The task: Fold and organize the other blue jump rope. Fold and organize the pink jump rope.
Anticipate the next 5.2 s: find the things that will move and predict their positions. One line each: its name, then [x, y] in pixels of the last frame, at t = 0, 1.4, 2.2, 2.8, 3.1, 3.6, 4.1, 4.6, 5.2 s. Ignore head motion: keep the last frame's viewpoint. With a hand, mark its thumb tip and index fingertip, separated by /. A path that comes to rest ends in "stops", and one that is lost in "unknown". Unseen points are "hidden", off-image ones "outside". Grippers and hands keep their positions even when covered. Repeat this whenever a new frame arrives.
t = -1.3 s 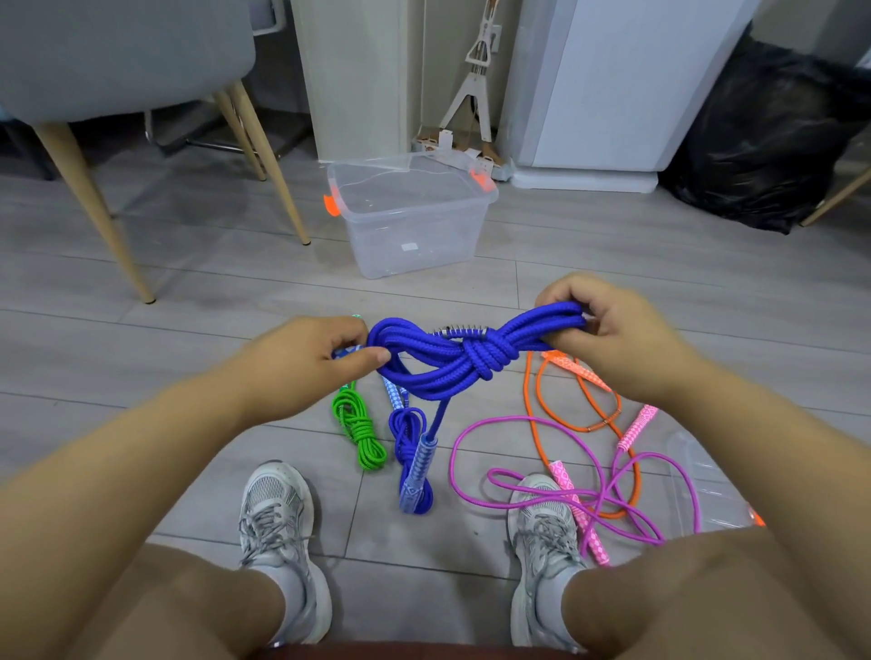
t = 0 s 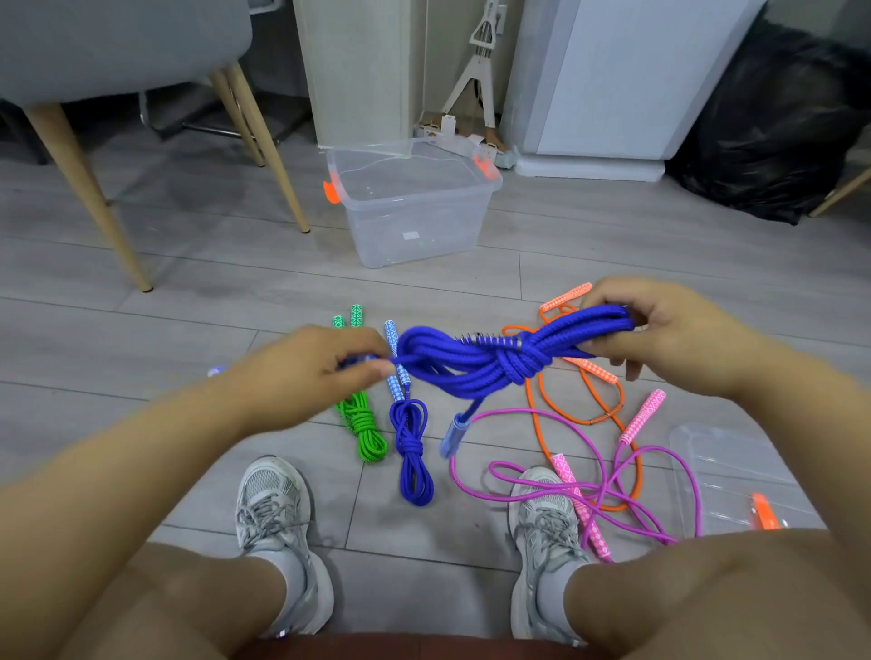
blue jump rope with patterned handles: [504, 354] [444, 334] [417, 365] [404, 391] stops
blue jump rope with patterned handles: [410, 442] [410, 442] [375, 400] [373, 376] [368, 402] stops
pink jump rope: [582, 484] [582, 484] [582, 484] [582, 484] [582, 484] [576, 486] [581, 484] [590, 424] [610, 374]
left hand: [396, 363]/[391, 371] [386, 412]/[383, 410] [371, 410]/[391, 405] [384, 386]/[387, 386] [439, 388]/[437, 388] [489, 409]/[485, 411] [502, 410]/[496, 413] [507, 388]/[504, 388] [564, 328]/[555, 315]
right hand: [573, 344]/[573, 335] [454, 379]/[455, 362] [447, 439]/[437, 437] [439, 411]/[434, 413] [537, 406]/[539, 409] [597, 453]/[617, 461] [623, 452]/[623, 454] [646, 355]/[640, 356] [585, 308]/[569, 313]

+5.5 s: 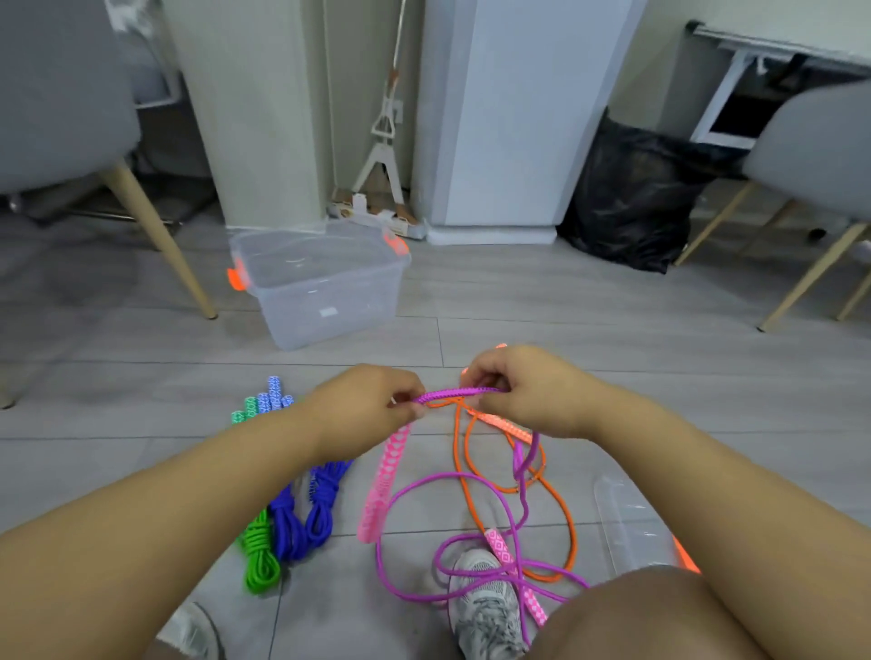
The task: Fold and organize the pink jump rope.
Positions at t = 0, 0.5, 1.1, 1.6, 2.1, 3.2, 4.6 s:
pink jump rope: [504, 510] [503, 523] [442, 480] [523, 481] [488, 478] [384, 378] [300, 417]
left hand: [426, 401]/[422, 405] [284, 424]/[290, 414] [326, 385]/[341, 377] [173, 371]/[190, 366] [277, 375]/[280, 401] [198, 301]/[233, 305] [185, 290]/[231, 326]
right hand: [467, 399]/[460, 390] [486, 350]/[498, 371] [401, 387]/[386, 394] [491, 408]/[502, 428] [433, 382]/[445, 385] [376, 380]/[362, 400] [388, 436]/[389, 458]

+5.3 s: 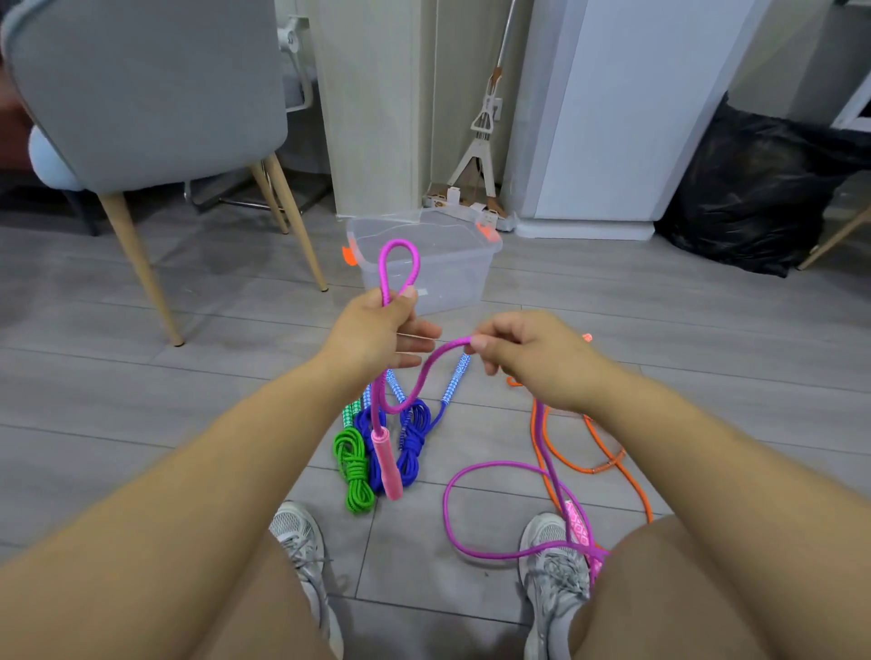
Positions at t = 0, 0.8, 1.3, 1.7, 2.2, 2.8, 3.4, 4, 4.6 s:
pink jump rope: [408, 381] [379, 310] [389, 297] [388, 289] [393, 295] [315, 287] [366, 308] [376, 324] [363, 317]
left hand: [413, 287]/[413, 309] [377, 263]/[380, 293] [409, 264]/[416, 301] [408, 272]/[416, 288] [415, 270]/[414, 290] [318, 245]/[335, 259] [383, 273]/[395, 285] [398, 282]/[390, 316] [412, 314]/[386, 316]
right hand: [469, 338]/[474, 360] [516, 323]/[516, 337] [481, 294]/[476, 288] [428, 309]/[419, 302] [418, 315]/[426, 310] [516, 358]/[511, 362] [418, 328]/[420, 343] [390, 306]/[384, 319] [437, 299]/[438, 303]

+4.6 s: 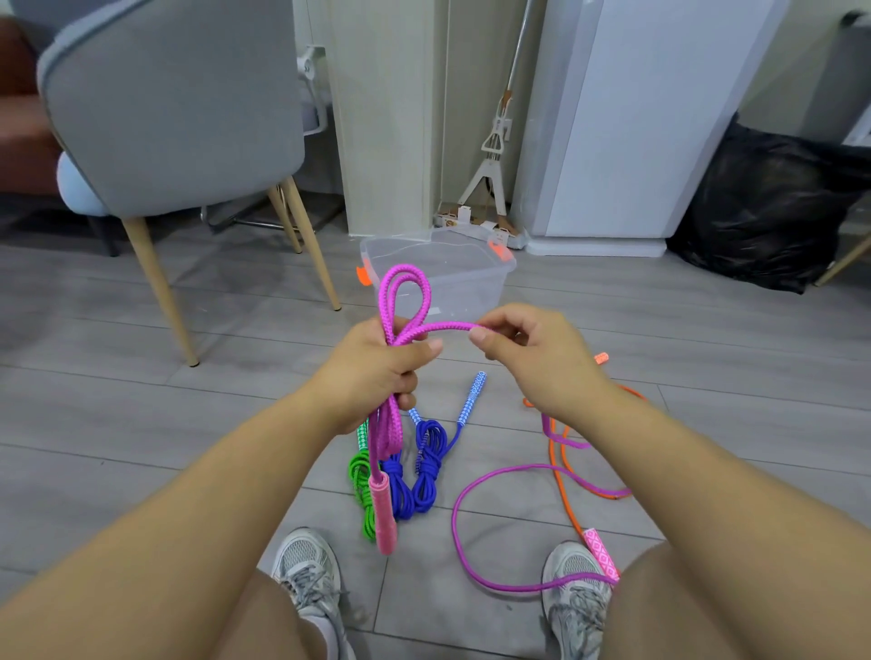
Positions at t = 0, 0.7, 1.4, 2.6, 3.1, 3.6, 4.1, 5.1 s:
pink jump rope: [393, 347] [376, 332] [406, 321] [394, 342] [418, 361] [428, 366] [425, 370] [405, 332]
left hand: [442, 344]/[417, 346] [399, 296]/[398, 310] [437, 295]/[433, 323] [414, 318]/[421, 339] [435, 316]/[452, 346] [463, 322]/[464, 359] [467, 382]/[438, 380] [426, 298]/[428, 339]
right hand: [468, 329]/[468, 333] [511, 325]/[502, 324] [438, 329]/[434, 351] [515, 381]/[516, 398] [450, 327]/[444, 349] [456, 319]/[451, 343] [488, 334]/[493, 347] [477, 345]/[465, 342]

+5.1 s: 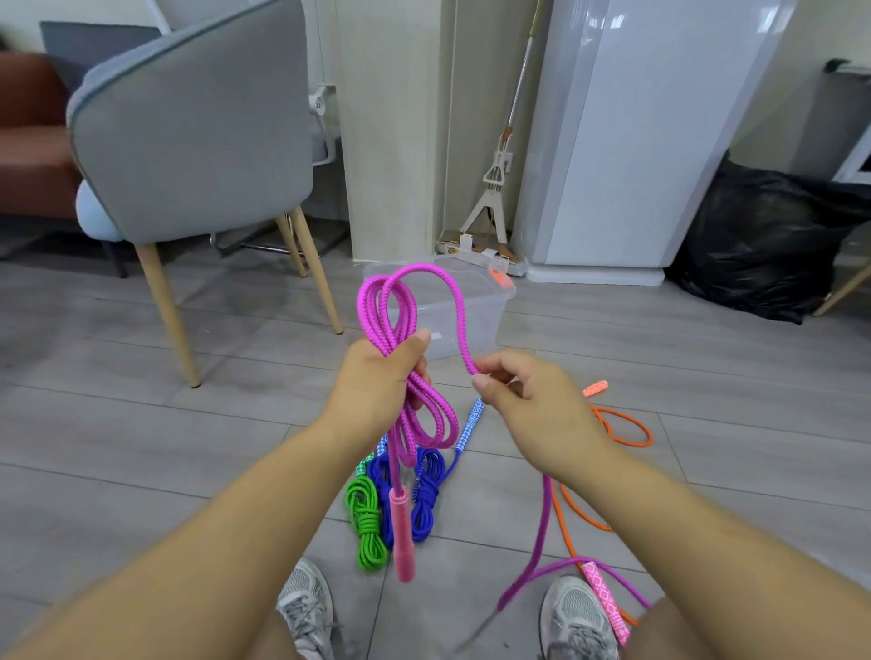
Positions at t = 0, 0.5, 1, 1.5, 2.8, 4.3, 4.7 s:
pink jump rope: [403, 361] [406, 359] [395, 358] [359, 348] [441, 410] [418, 375] [415, 377]
left hand: [424, 328]/[424, 368] [434, 331]/[426, 366] [419, 328]/[443, 359] [381, 317]/[388, 344] [461, 375]/[461, 421] [451, 353]/[448, 369] [444, 351]/[462, 364]
right hand: [472, 375]/[461, 371] [439, 373]/[431, 381] [461, 386]/[456, 396] [566, 422]/[559, 434] [473, 370]/[475, 394] [457, 376]/[453, 376] [469, 399]/[460, 388]

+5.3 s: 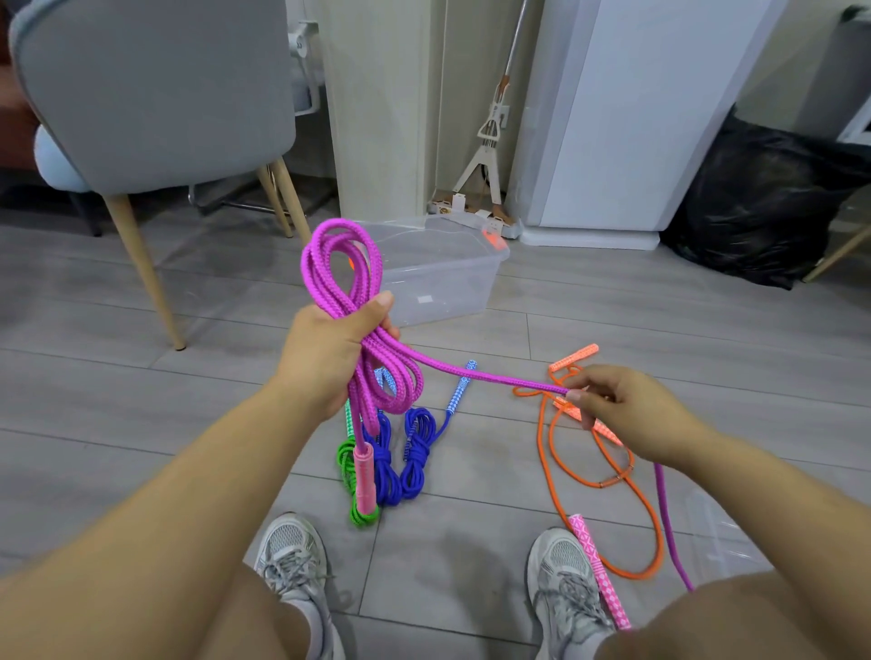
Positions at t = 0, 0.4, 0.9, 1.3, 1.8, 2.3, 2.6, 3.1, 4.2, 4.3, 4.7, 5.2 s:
pink jump rope: [363, 323] [393, 340] [411, 352] [424, 369] [428, 372] [387, 353] [347, 331] [393, 339] [375, 327] [366, 324] [384, 333] [416, 358]
left hand: [385, 297]/[390, 320] [429, 318]/[432, 331] [448, 330]/[449, 345] [457, 344]/[461, 369] [462, 351]/[461, 377] [442, 348]/[407, 365] [385, 318]/[367, 327] [431, 310]/[421, 343] [393, 301]/[400, 324] [384, 300]/[390, 322] [407, 312]/[412, 327] [442, 333]/[444, 359]
right hand: [566, 391]/[558, 397] [507, 371]/[507, 383] [472, 370]/[476, 396] [449, 351]/[465, 387] [460, 362]/[463, 346] [551, 346]/[544, 359] [552, 349]/[546, 346] [472, 335]/[471, 354] [510, 382]/[505, 401] [529, 388]/[519, 408] [530, 394]/[540, 402] [435, 372]/[444, 388]

